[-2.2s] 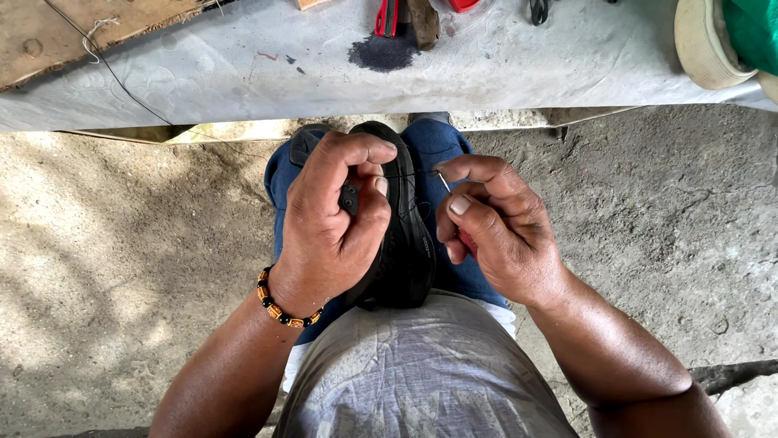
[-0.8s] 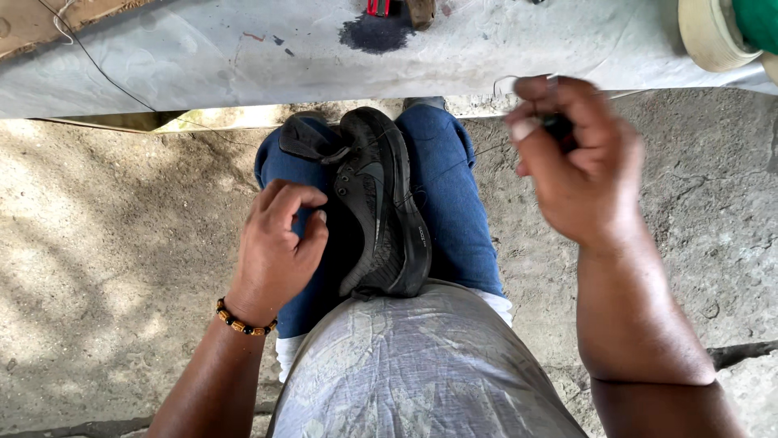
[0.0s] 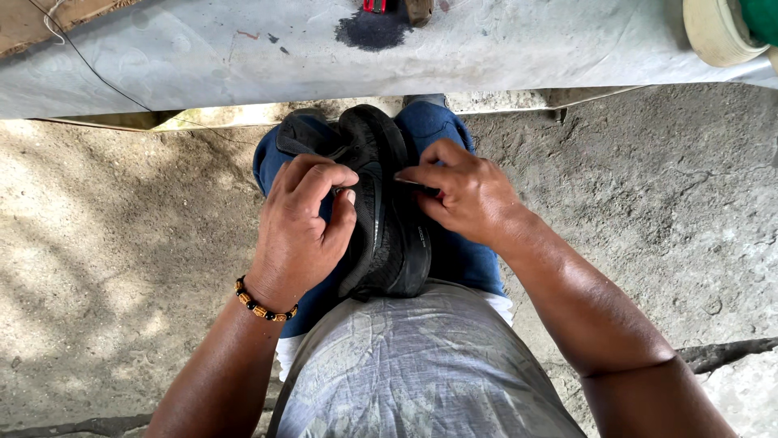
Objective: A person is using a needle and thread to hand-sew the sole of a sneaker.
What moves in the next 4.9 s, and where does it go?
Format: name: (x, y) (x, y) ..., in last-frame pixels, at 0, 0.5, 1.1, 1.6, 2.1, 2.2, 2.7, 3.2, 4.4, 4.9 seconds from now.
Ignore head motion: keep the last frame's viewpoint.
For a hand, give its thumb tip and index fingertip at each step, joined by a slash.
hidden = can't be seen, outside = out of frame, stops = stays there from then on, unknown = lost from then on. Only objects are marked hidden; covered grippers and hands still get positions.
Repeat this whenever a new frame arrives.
sewing awl with red and black handle: (428, 189) (502, 155) (425, 174) (422, 188) (512, 158) (558, 149) (579, 140) (578, 134) (501, 208) (476, 189)
black sewing thread: (387, 183) (437, 170) (395, 167) (395, 182) (451, 170) (467, 166) (454, 78) (471, 149) (448, 193) (409, 156)
left hand: (342, 193)/(352, 182) (421, 178)/(418, 169) (371, 167)/(379, 159) (377, 168)/(383, 163) (443, 196)/(432, 180) (452, 176)/(444, 178) (354, 83)/(360, 76) (377, 157)/(379, 123) (391, 193)/(400, 168) (418, 147)/(428, 140)
right hand: (412, 187)/(407, 174) (456, 157)/(463, 148) (414, 182)/(412, 168) (419, 186)/(404, 175) (463, 165)/(472, 159) (490, 150)/(500, 131) (533, 139)/(512, 131) (533, 119)/(529, 106) (494, 215)/(476, 213) (445, 198)/(440, 192)

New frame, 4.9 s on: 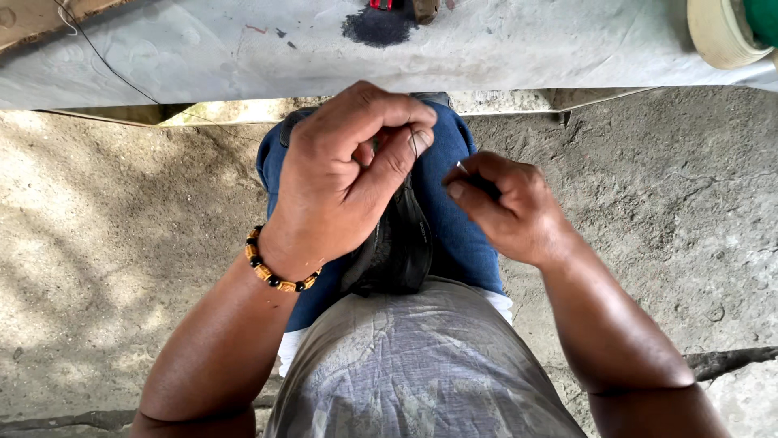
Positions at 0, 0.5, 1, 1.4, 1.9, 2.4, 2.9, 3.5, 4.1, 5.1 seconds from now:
black sneaker: (394, 219) (394, 219) (394, 219) (394, 219) (394, 219) (394, 219) (394, 219) (380, 196) (379, 191) (380, 177)
sewing awl with red and black handle: (479, 184) (561, 169) (526, 160) (447, 193) (548, 124) (493, 183) (457, 207) (440, 213) (482, 186) (432, 205)
black sewing thread: (413, 146) (463, 179) (447, 178) (425, 176) (472, 138) (443, 161) hidden hidden hidden (287, 217)
left hand: (422, 137)/(432, 130) (437, 194)/(438, 181) (446, 192)/(448, 161) (427, 139)/(436, 115) (456, 167)/(451, 172) (327, 212)/(322, 192) (309, 231)/(300, 252) (342, 226)/(326, 216) (354, 208)/(332, 215) (399, 223)/(378, 228)
right hand: (448, 193)/(443, 187) (508, 185)/(502, 164) (486, 175)/(477, 164) (419, 198)/(423, 207) (523, 137)/(514, 124) (467, 183)/(466, 177) (438, 211)/(443, 231) (397, 231)/(434, 213) (442, 207)/(447, 186) (428, 208)/(412, 188)

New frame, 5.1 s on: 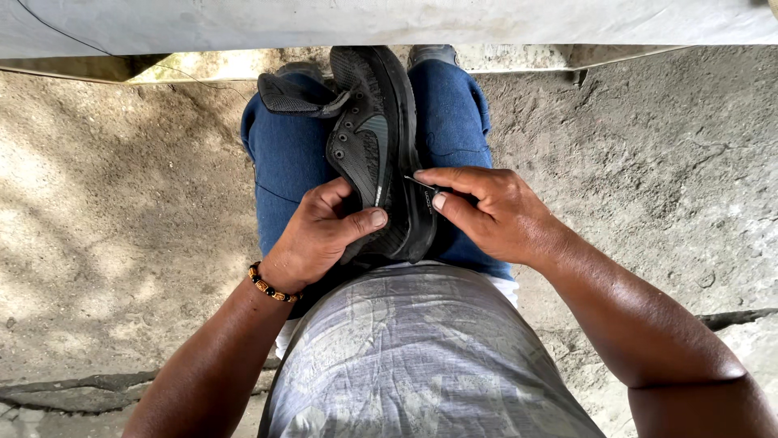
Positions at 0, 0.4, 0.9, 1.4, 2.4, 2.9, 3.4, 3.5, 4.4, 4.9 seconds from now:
black sneaker: (382, 158) (381, 158) (373, 155) (372, 157) (374, 162) (383, 174) (390, 181) (385, 183) (390, 182) (391, 181)
sewing awl with red and black handle: (440, 190) (442, 185) (421, 176) (413, 173) (414, 161) (427, 182) (434, 179) (429, 183) stops
black sewing thread: (277, 195) (277, 195) (277, 195) (277, 195) (277, 195) hidden hidden hidden (269, 212) (273, 211)
left hand: (403, 211)/(379, 216) (404, 209)/(379, 214) (383, 212)/(376, 206) (377, 212)/(374, 202) (366, 200)/(359, 193) (275, 210)/(262, 220) (334, 220)/(338, 209) (321, 228)/(329, 222) (363, 200)/(377, 190) (374, 203)/(388, 188)
right hand: (435, 193)/(417, 169) (436, 188)/(415, 175) (422, 182)/(410, 184) (415, 179)/(408, 181) (411, 175)/(416, 171) (422, 201)/(421, 190) (426, 197)/(427, 191) (420, 196)/(419, 189) (421, 196)/(420, 182) (423, 195)/(421, 183)

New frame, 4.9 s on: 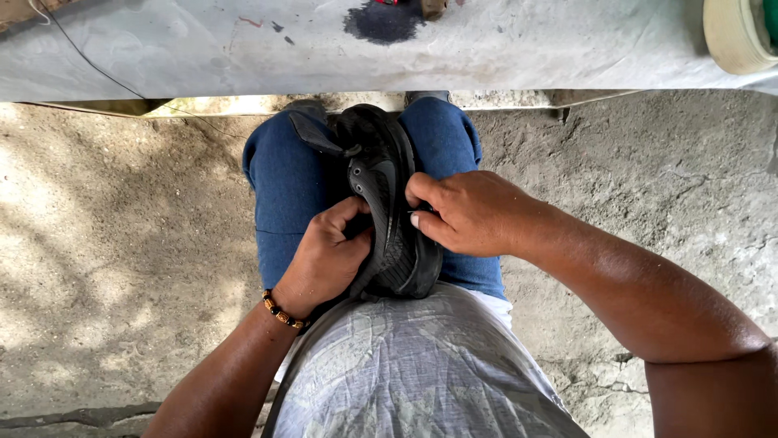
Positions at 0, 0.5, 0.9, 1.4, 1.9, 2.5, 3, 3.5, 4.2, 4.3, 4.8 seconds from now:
black sneaker: (389, 203) (390, 203) (388, 201) (387, 201) (391, 202) (386, 202) (384, 202) (388, 187) (394, 200) (393, 200) (386, 202)
sewing awl with red and black handle: (422, 208) (420, 208) (422, 206) (424, 207) (427, 209) (447, 205) (436, 208) (446, 212) (427, 207) (434, 211) (681, 224)
black sewing thread: (277, 232) (278, 232) (279, 232) (280, 231) (281, 230) (276, 227) (406, 206) (416, 201) (401, 212) (401, 213) (531, 185)
left hand: (373, 224)/(386, 211) (357, 229)/(359, 215) (327, 269)/(343, 265) (368, 229)/(384, 234) (368, 236)/(388, 223) (361, 234)/(358, 233) (278, 215)/(267, 234) (417, 216)/(410, 208) (382, 204)/(374, 209) (380, 203)/(374, 207) (445, 203)/(441, 208)
right hand: (418, 216)/(416, 205) (419, 212)/(416, 208) (418, 216)/(421, 204) (419, 210)/(410, 208) (423, 217)/(429, 207) (413, 224)/(429, 207) (436, 214)/(422, 221) (438, 222)/(432, 205) (430, 212)/(419, 200) (431, 213)/(417, 207) (705, 219)/(608, 218)

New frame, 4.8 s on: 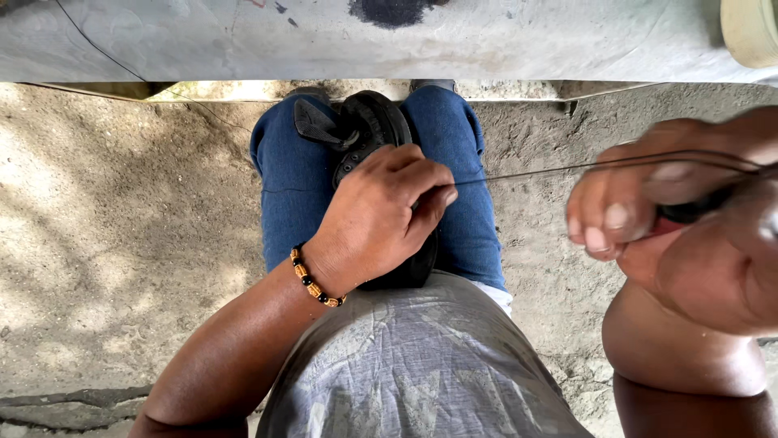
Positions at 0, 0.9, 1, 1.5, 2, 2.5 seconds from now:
sewing awl with red and black handle: (687, 208) (628, 199) (578, 171) (619, 116) (438, 196) (496, 233)
black sewing thread: (535, 172) (498, 198) (468, 172) (522, 170) (468, 137) hidden
left hand: (448, 190)/(443, 194) (443, 214)/(445, 200) (450, 196)/(445, 203) (338, 175)/(343, 145) (328, 229)/(320, 241) (351, 242)/(359, 221)
right hand: (712, 202)/(612, 203) (607, 188)/(592, 181) (566, 157)/(534, 128) (556, 127)/(553, 103) (419, 202)/(417, 178) (487, 202)/(487, 231)

